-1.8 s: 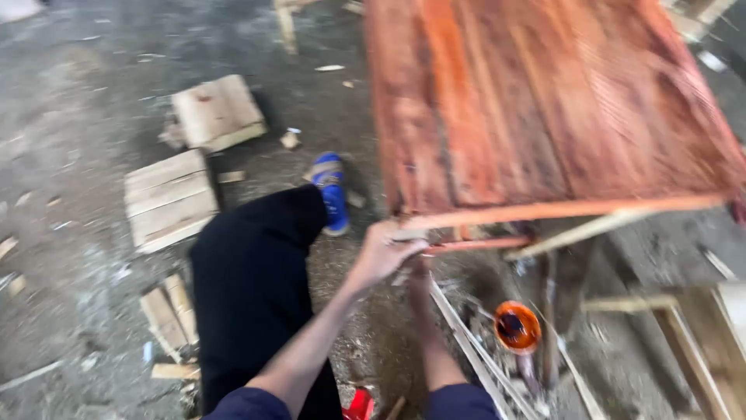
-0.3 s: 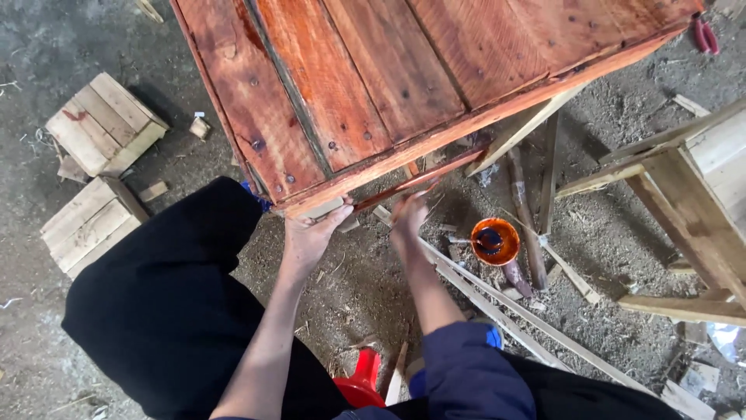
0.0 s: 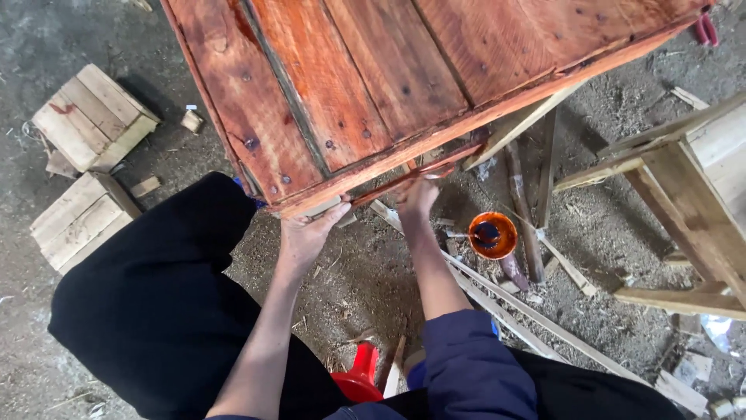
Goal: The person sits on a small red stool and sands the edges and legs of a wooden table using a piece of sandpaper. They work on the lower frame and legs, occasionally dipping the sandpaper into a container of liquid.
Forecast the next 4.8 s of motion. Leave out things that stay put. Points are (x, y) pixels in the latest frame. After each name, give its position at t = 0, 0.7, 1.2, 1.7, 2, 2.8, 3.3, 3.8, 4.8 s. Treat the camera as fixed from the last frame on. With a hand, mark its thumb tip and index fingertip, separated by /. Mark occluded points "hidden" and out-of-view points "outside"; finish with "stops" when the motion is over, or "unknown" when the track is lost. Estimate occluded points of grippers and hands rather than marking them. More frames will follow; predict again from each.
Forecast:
red-stained wooden table: (394, 76) (381, 77) (373, 80) (372, 82) (369, 85) (370, 89) (365, 86) (364, 83) (370, 80)
wooden stick brush: (427, 177) (440, 170) (435, 172) (444, 167) (445, 169) (444, 162) (452, 162) (452, 157) (410, 188)
right hand: (418, 185)/(409, 180) (427, 178)/(422, 178) (429, 181)/(421, 179) (447, 171)/(440, 171) (447, 167)/(442, 169) (456, 159)/(449, 162) (460, 159)/(455, 162) (458, 153)/(457, 155) (416, 188)/(407, 191)

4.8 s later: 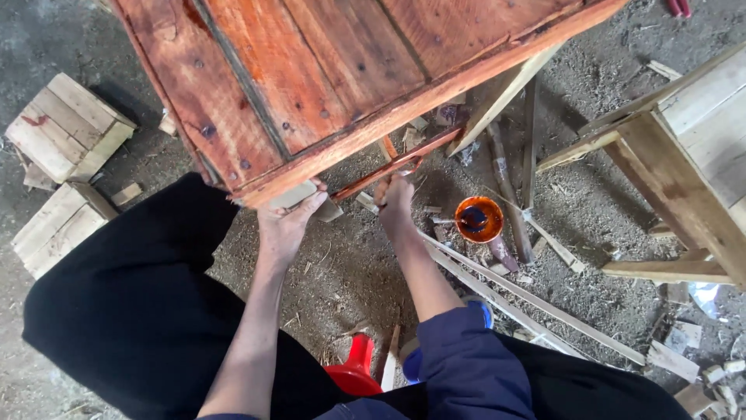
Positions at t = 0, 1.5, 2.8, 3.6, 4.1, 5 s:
red-stained wooden table: (338, 68) (362, 72) (365, 77) (383, 63) (368, 4) (373, 57)
wooden stick brush: (394, 177) (382, 190) (377, 197) (353, 213) (384, 175) (403, 177)
left hand: (335, 200)/(323, 185) (334, 199)/(323, 186) (328, 199)/(322, 188) (332, 193)/(326, 182) (331, 192)/(316, 173) (318, 193)/(308, 176)
right hand: (399, 177)/(390, 181) (383, 179)/(381, 183) (380, 187)/(385, 189) (339, 195)/(357, 203) (375, 183)/(377, 160) (387, 180)/(390, 185)

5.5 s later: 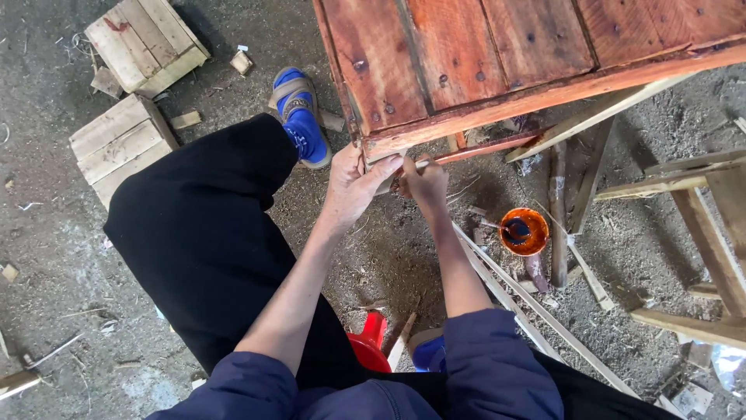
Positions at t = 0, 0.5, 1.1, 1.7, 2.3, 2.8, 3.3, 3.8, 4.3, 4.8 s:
red-stained wooden table: (507, 52) (503, 57) (510, 52) (514, 50) (520, 41) (516, 43) (508, 48) (510, 48) (506, 47) (503, 48)
wooden stick brush: (417, 166) (419, 158) (422, 154) (430, 155) (428, 146) (434, 161) (481, 144) (515, 138) (536, 134) (539, 134)
right hand: (405, 159)/(406, 174) (411, 155)/(406, 168) (416, 151)/(407, 160) (425, 149)/(413, 155) (428, 143)/(424, 152) (437, 146)/(419, 154) (474, 151)/(473, 151) (504, 134)/(497, 138) (533, 114)/(523, 120) (535, 117)/(528, 117)

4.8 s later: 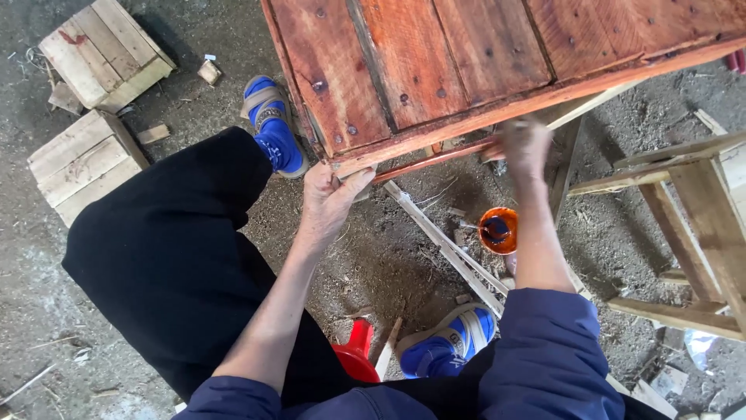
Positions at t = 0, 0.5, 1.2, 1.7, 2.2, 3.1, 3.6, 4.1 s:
red-stained wooden table: (466, 61) (467, 62) (472, 62) (472, 59) (464, 55) (436, 32) (454, 51) (454, 51)
wooden stick brush: (511, 138) (446, 145) (486, 145) (441, 156) (492, 142) (516, 189) (562, 243) (498, 246)
left hand: (371, 176)/(366, 158) (374, 174)/(368, 156) (371, 175)/(365, 156) (371, 177)/(364, 157) (371, 178)/(368, 161) (358, 169)/(320, 125) (429, 238)/(409, 218) (425, 224)/(427, 214)
right hand: (506, 121)/(499, 122) (437, 135)/(430, 148) (482, 129)/(470, 143) (427, 149)/(424, 161) (489, 128)/(481, 134) (551, 190)/(525, 180) (537, 248)/(551, 247) (495, 260)/(498, 260)

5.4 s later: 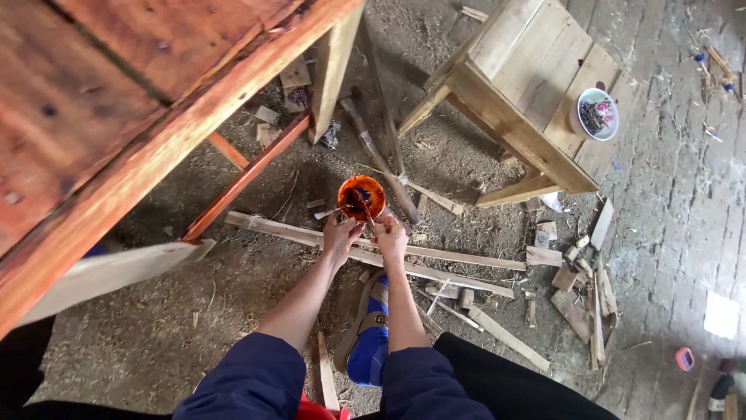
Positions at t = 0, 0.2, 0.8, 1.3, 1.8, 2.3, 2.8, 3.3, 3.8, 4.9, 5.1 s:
orange bowl of stain: (361, 198) (360, 197) (413, 153) (559, 60) (567, 60) (550, 59) stops
wooden stick brush: (368, 215) (369, 213) (470, 194) (709, 121) (695, 116) outside outside outside outside (501, 175) (495, 177)
stained purplish rag: (399, 221) (399, 221) (399, 221) (399, 221) (399, 221) (399, 221) (401, 206) (403, 191) (379, 207) (467, 206) (468, 208)
left hand: (352, 218)/(340, 208) (356, 214)/(343, 204) (392, 174)/(382, 150) (521, 71)/(510, 59) (527, 76)/(502, 49) (375, 194)/(372, 188) (309, 226)/(310, 214) (324, 235)/(322, 226) (326, 237)/(324, 229) (317, 245)/(312, 241) (317, 244)/(314, 240)
right hand: (377, 227)/(376, 220) (375, 228)/(376, 218) (448, 182)/(448, 172) (577, 93)/(580, 87) (570, 95)/(576, 81) (520, 105)/(517, 107) (382, 217)/(390, 204) (392, 193)/(404, 193) (369, 201)/(375, 202) (448, 205)/(452, 199) (451, 201)/(459, 192)

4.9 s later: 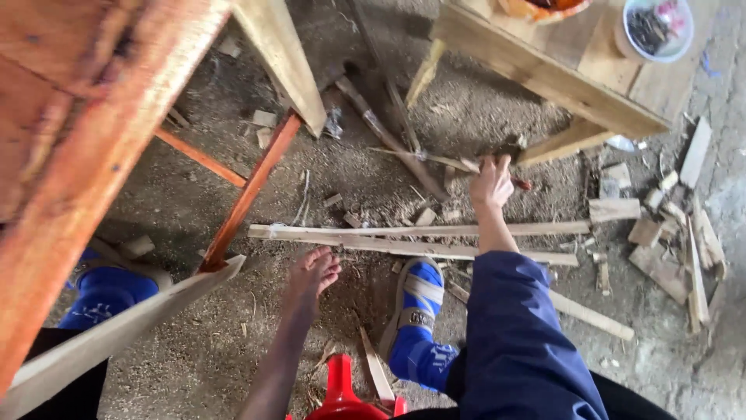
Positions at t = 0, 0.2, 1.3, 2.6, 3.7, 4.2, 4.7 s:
wooden stick brush: (490, 173) (486, 173) hidden (638, 48) (627, 74) stops
stained purplish rag: (501, 173) (501, 174) outside (587, 64) (413, 164) (240, 307) (188, 382)
left hand: (329, 254)/(327, 248) (330, 252)/(330, 246) (336, 248)/(339, 240) (320, 250)/(323, 238) (325, 243)/(326, 227) (242, 329)/(229, 268) (232, 333)/(214, 315)
right hand: (478, 176)/(481, 168) (480, 171)/(488, 158) (728, 76)/(706, 68) (649, 0)/(636, 5) (434, 141)/(427, 125) (275, 242)/(274, 209) (214, 362)/(230, 315)

